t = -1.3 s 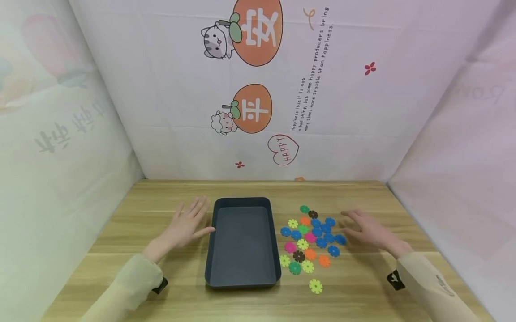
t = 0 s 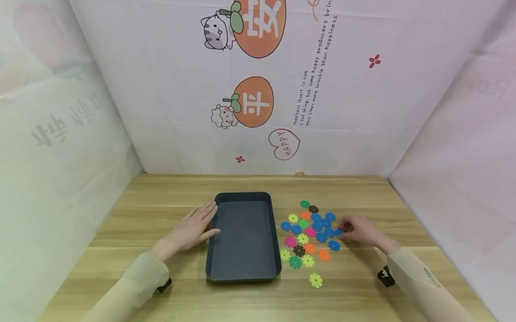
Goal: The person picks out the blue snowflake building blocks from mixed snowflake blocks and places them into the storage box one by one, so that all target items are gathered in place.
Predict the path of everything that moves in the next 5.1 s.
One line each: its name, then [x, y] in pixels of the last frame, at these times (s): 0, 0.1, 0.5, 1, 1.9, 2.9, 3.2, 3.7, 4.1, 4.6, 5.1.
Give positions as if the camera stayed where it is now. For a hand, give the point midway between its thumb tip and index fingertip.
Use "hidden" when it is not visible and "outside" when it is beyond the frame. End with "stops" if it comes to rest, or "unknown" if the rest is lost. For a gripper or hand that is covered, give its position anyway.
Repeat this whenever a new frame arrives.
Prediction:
blue snowflake block: [339, 233] [339, 232] [340, 232] [341, 231] [321, 224] [275, 230] [257, 238] [237, 253] [231, 261] stops
right hand: [344, 235] [344, 235] [346, 235] [347, 232] [333, 225] [283, 227] [266, 234] [245, 247] [239, 255] stops

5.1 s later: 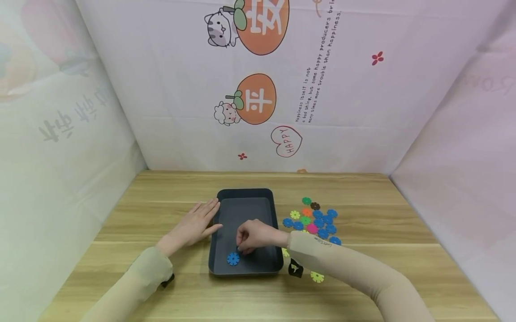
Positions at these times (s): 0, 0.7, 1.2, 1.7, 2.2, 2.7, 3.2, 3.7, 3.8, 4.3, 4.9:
blue snowflake block: [332, 214] [332, 214] [332, 214] [332, 214] [331, 214] [331, 214] [331, 214] [323, 210] [318, 210] [293, 215] [255, 233]
right hand: [244, 249] [285, 223] [323, 209] [339, 209] [340, 213] [339, 215] [340, 213] [331, 209] [327, 208] [302, 213] [265, 229]

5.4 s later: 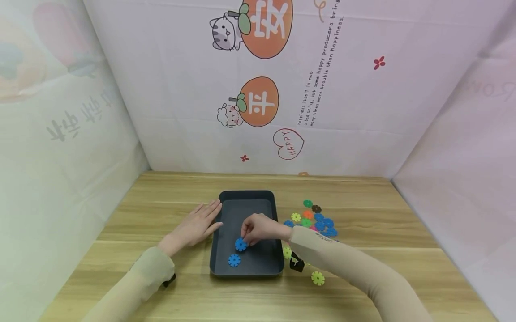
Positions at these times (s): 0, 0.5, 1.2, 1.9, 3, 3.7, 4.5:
right hand: [248, 240] [243, 242] [241, 243] [242, 243] [309, 216] [337, 220] [335, 223]

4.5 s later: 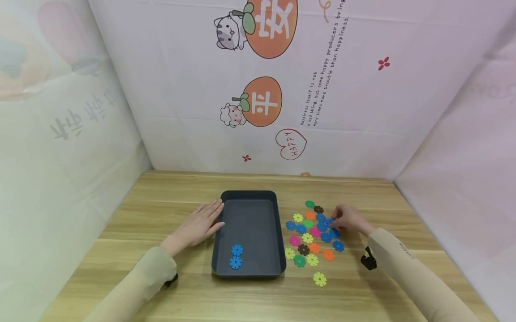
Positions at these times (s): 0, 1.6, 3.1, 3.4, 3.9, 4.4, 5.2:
blue snowflake block: [329, 222] [285, 218] [238, 238] stops
right hand: [337, 224] [293, 216] [246, 233] [247, 232] [243, 233] [247, 227] [305, 215]

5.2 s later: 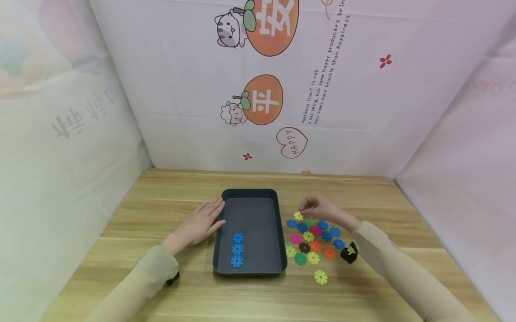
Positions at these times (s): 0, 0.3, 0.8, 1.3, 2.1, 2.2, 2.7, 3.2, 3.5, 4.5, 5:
blue snowflake block: [339, 243] [339, 243] [339, 243] [339, 243] [330, 232] [323, 225] [286, 218] [256, 221] [246, 224] [238, 227] [239, 228]
right hand: [306, 214] [326, 224] [346, 239] [346, 245] [339, 232] [333, 228] [295, 216] [265, 218] [254, 221] [246, 223] [254, 218]

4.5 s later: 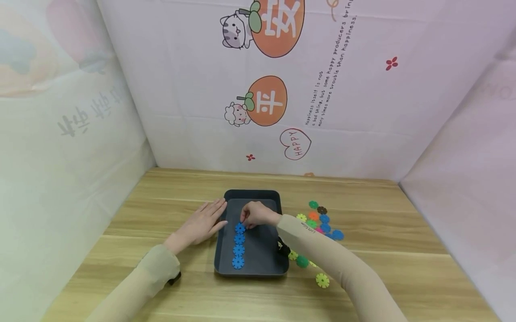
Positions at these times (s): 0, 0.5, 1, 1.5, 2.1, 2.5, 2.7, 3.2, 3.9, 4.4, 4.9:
blue snowflake block: [337, 234] [337, 234] [337, 234] [337, 234] [338, 235] [336, 234] [336, 233] [336, 233] [339, 232] [320, 218] [286, 211]
right hand: [248, 224] [256, 219] [286, 212] [324, 221] [344, 231] [344, 235] [344, 236] [344, 236] [347, 232] [328, 215] [294, 209]

